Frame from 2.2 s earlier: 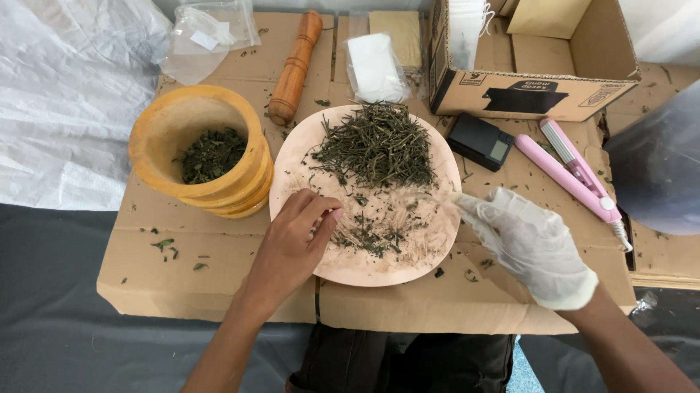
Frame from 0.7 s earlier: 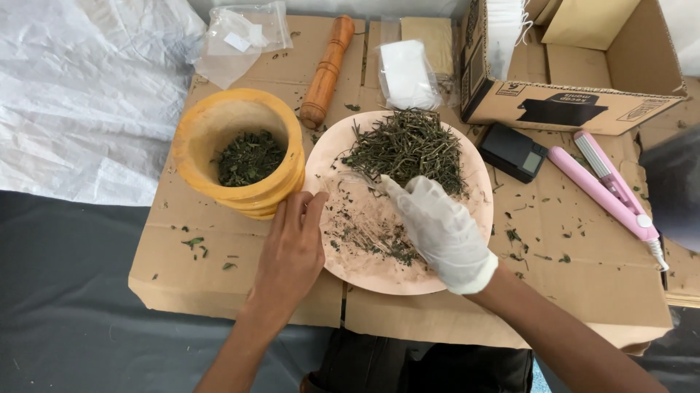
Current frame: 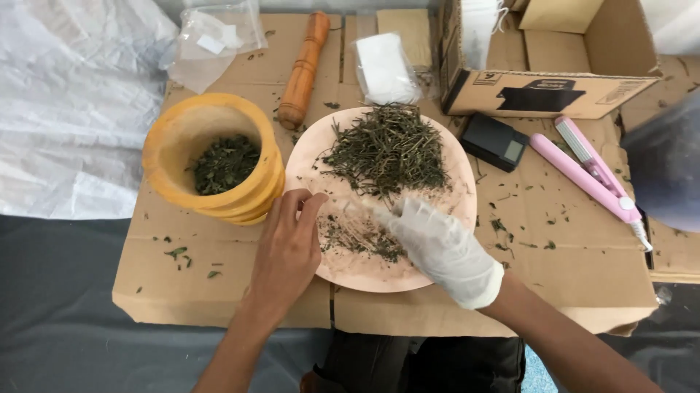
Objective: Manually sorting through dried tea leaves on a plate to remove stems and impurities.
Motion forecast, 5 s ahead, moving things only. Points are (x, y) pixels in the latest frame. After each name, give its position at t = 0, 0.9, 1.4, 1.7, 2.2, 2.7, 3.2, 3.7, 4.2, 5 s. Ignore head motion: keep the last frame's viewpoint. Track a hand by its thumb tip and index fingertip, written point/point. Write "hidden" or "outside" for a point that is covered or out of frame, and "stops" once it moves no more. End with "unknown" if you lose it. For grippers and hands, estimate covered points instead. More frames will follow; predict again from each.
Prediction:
clear plastic spoon: (363, 207) (444, 242) (436, 235) (430, 237) (425, 202) (398, 186) (396, 182) (409, 202) (392, 208) (373, 209)
left hand: (303, 222)/(325, 203) (325, 231)/(337, 217) (344, 235)/(342, 225) (340, 232)/(337, 219) (344, 227)/(343, 217) (328, 225)/(342, 215) (321, 226)/(337, 214) (327, 224)/(336, 210) (314, 224)/(329, 213) (316, 221)/(326, 209)
right hand: (395, 225)/(377, 215) (508, 257)/(465, 241) (467, 267)/(457, 260) (455, 266)/(438, 241) (460, 232)/(440, 203) (434, 225)/(416, 201) (434, 217)/(414, 188) (451, 237)/(429, 206) (430, 230)/(411, 203) (422, 239)/(402, 208)

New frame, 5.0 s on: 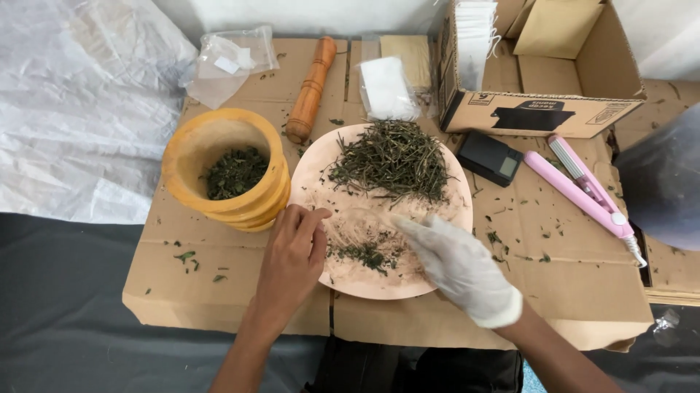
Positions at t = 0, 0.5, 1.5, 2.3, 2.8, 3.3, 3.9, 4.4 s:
clear plastic spoon: (374, 216) (408, 199) (420, 215) stops
small clump of tea leaf bits: (365, 255) (365, 255) (368, 254) (191, 144) hidden hidden hidden hidden
right hand: (421, 247)/(402, 216) (437, 225)/(429, 202) (389, 267)/(372, 257) (218, 154)/(212, 131) (408, 186)/(393, 168) (445, 214)/(442, 190) (449, 204)/(453, 187) (448, 205)/(452, 194)

